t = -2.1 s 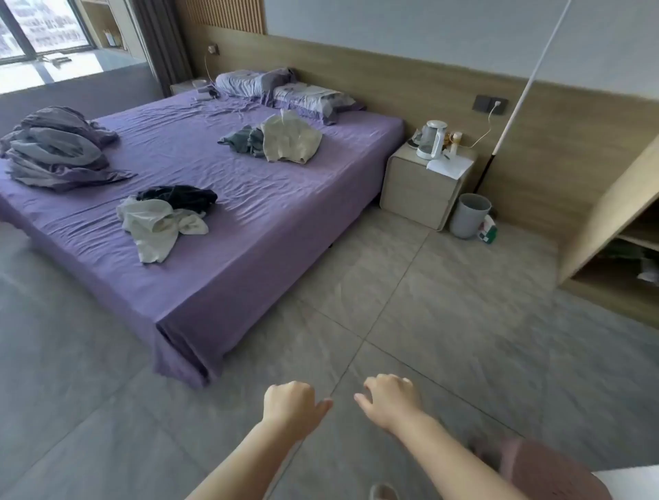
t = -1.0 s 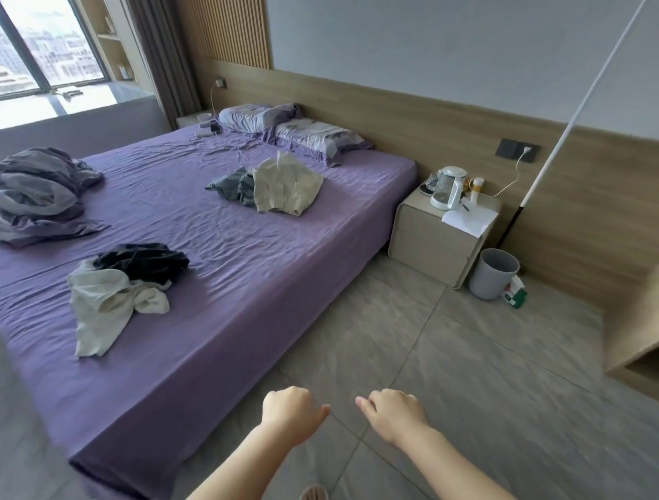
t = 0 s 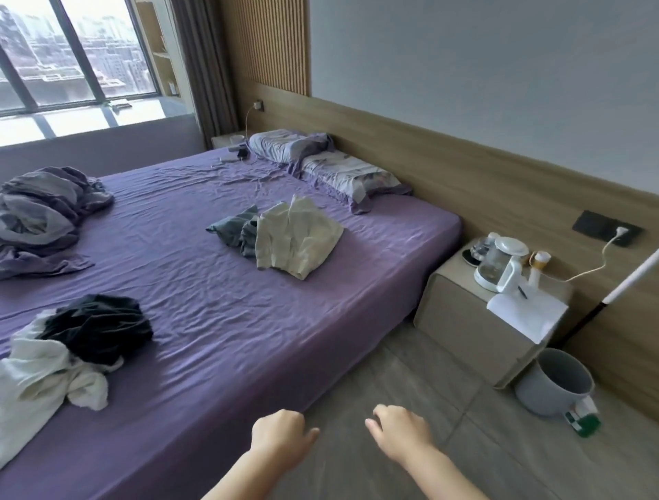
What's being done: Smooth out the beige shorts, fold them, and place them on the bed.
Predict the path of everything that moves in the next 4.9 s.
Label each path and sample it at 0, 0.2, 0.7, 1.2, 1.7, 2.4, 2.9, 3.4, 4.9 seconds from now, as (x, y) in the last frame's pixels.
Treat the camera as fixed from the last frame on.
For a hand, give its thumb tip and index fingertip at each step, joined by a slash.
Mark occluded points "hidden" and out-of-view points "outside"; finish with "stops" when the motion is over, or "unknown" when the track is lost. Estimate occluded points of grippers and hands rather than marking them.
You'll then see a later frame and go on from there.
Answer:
beige shorts: (297, 237) (297, 237) (297, 237) (297, 237) (297, 237) (297, 237) (297, 237) (297, 237) (302, 213)
left hand: (317, 427)/(296, 431) (329, 401)/(310, 407) (317, 322)/(301, 328) (318, 271)/(305, 279) (346, 247)/(337, 258) (318, 235)/(311, 246) (300, 230)/(294, 240) (299, 236)/(293, 243) (284, 163)/(280, 163)
right hand: (366, 414)/(375, 413) (373, 378)/(381, 380) (357, 305)/(363, 307) (351, 256)/(357, 261) (362, 226)/(365, 229) (339, 216)/(343, 219) (319, 214)/(322, 217) (306, 225)/(307, 227) (289, 179)/(286, 180)

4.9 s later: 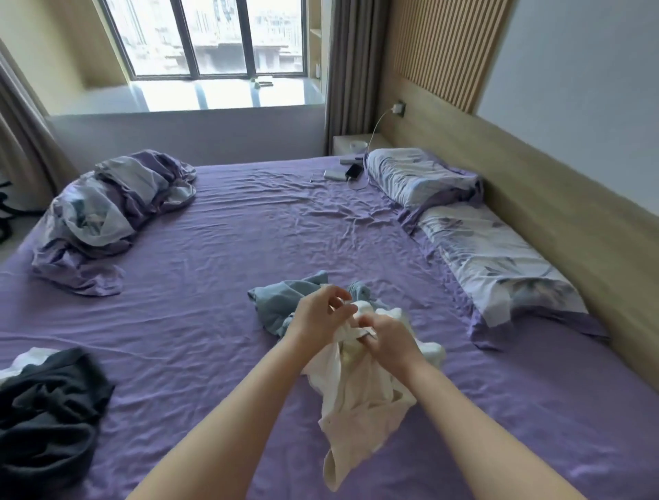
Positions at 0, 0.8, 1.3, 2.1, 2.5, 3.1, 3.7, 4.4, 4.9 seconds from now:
beige shorts: (364, 392) (360, 361) (342, 363) (354, 355) (353, 370) (371, 362) (390, 334) (342, 383) (359, 356)
left hand: (355, 305)/(350, 298) (331, 263)/(335, 278) (353, 237)/(352, 256) (314, 292)/(322, 303) (341, 254)/(357, 268) (295, 334)/(304, 330) (395, 312)/(391, 315) (354, 228)/(336, 215) (380, 292)/(329, 237)
right hand: (358, 331)/(353, 328) (392, 265)/(389, 283) (355, 302)/(368, 270) (397, 248)/(404, 264) (387, 313)/(384, 276) (387, 247)/(382, 248) (453, 231)/(449, 234) (365, 313)/(360, 286) (397, 255)/(384, 262)

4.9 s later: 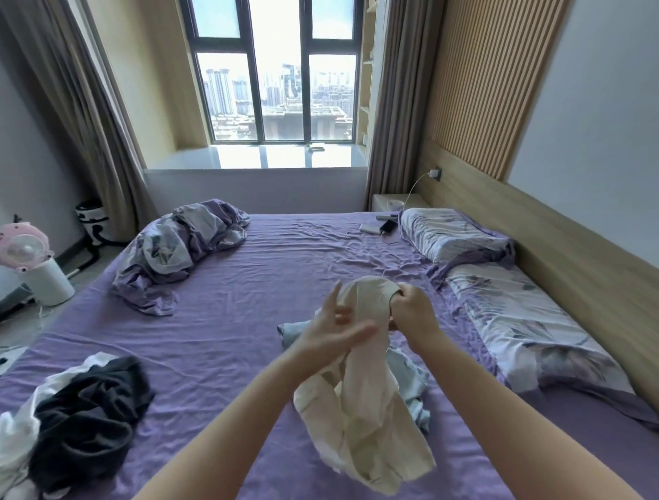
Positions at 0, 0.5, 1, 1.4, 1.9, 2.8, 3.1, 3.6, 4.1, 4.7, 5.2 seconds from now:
beige shorts: (362, 392) (375, 394) (378, 389) (400, 388) (357, 365) (381, 382) (401, 397) (352, 412) (367, 394) (383, 404) (395, 392)
left hand: (372, 325)/(339, 279) (379, 308)/(377, 316) (379, 276)/(377, 283) (379, 359)/(373, 333) (371, 293)/(378, 283) (365, 403)/(355, 378) (357, 433)/(368, 377) (374, 309)/(391, 307) (309, 323)/(317, 315) (361, 310)/(344, 319) (322, 349)/(325, 353)
right hand: (394, 299)/(383, 304) (402, 268)/(391, 264) (390, 323)/(391, 317) (400, 301)/(398, 309) (381, 370)/(401, 333) (413, 314)/(398, 316) (443, 336)/(425, 342) (385, 332)/(376, 338) (395, 313)/(400, 317) (420, 332)/(437, 347) (454, 282)/(462, 313)

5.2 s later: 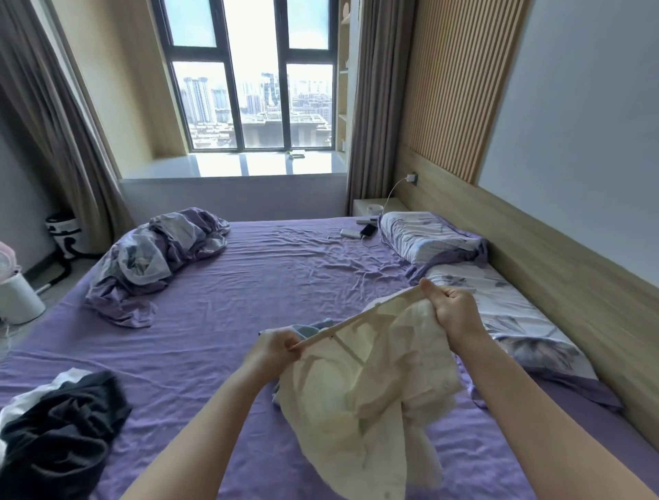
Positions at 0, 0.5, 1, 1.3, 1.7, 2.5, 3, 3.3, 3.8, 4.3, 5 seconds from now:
beige shorts: (368, 387) (388, 393) (394, 396) (368, 364) (342, 382) outside outside outside outside outside outside
left hand: (298, 350)/(300, 354) (319, 402)/(297, 388) (324, 351)/(333, 344) (324, 317)/(323, 296) (276, 313)/(272, 315) (153, 445)/(153, 452) (192, 447)/(190, 434) (247, 476)/(252, 467) outside/(290, 464) outside/(253, 499) outside
right hand: (419, 278)/(427, 308) (434, 292)/(433, 315) (459, 308)/(453, 294) (463, 318)/(463, 312) (429, 328)/(433, 316) (338, 440)/(340, 434) (328, 449)/(321, 447) (314, 463)/(316, 442) (322, 499)/(313, 488) outside (339, 496)/outside

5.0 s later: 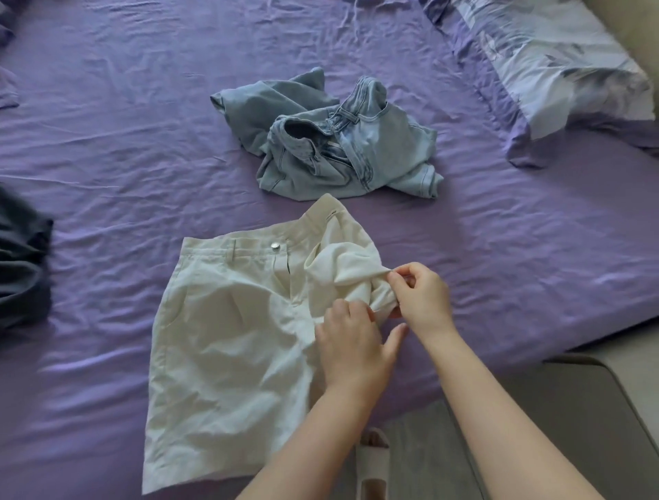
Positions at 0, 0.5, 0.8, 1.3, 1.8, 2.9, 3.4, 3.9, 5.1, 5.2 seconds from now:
beige shorts: (263, 345) (277, 339) (285, 342) (284, 356) (267, 341) (307, 364) (306, 354) (305, 354) (282, 303) (281, 303)
left hand: (399, 322)/(366, 319) (333, 322)/(337, 321) (340, 301)/(348, 297) (312, 333)/(324, 335) (347, 351)/(338, 313) (361, 469)/(336, 467) (373, 451)/(360, 422) (330, 384)/(328, 362) (268, 226)/(263, 227) (260, 236)/(259, 233)
right hand: (390, 272)/(389, 277) (417, 280)/(416, 280) (369, 332)/(388, 309) (405, 301)/(421, 304) (382, 317)/(384, 294) (491, 365)/(476, 348) (438, 411)/(397, 383) (373, 370)/(347, 354) (310, 225)/(301, 221) (307, 227)/(299, 223)

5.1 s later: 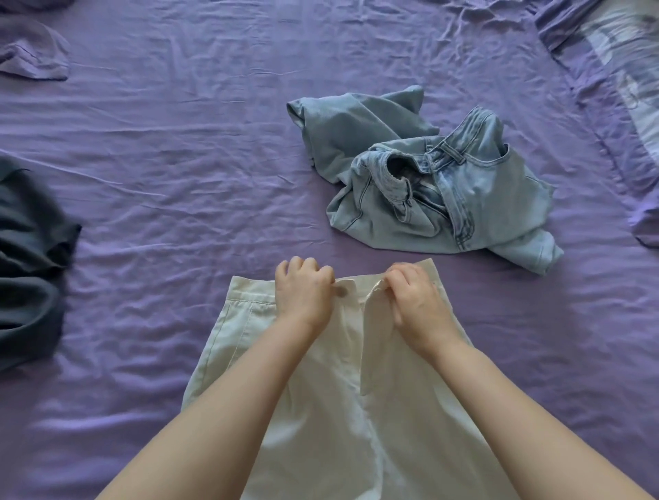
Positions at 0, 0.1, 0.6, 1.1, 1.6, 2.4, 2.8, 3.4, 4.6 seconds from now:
beige shorts: (350, 397) (348, 397) (357, 406) (364, 419) (362, 422) (363, 415) (360, 403) stops
left hand: (337, 279)/(329, 277) (325, 291)/(324, 285) (351, 393)/(352, 380) (352, 374)/(352, 378) (356, 378)/(351, 374) (353, 328)/(349, 323) (339, 295)/(342, 294) (368, 315)/(371, 308) (338, 280)/(328, 287)
right hand: (396, 293)/(385, 286) (390, 293)/(381, 286) (371, 384)/(375, 356) (359, 409)/(376, 364) (356, 392)/(373, 347) (357, 389)/(373, 344) (356, 432)/(360, 370) (367, 350)/(373, 310) (356, 296)/(358, 294)

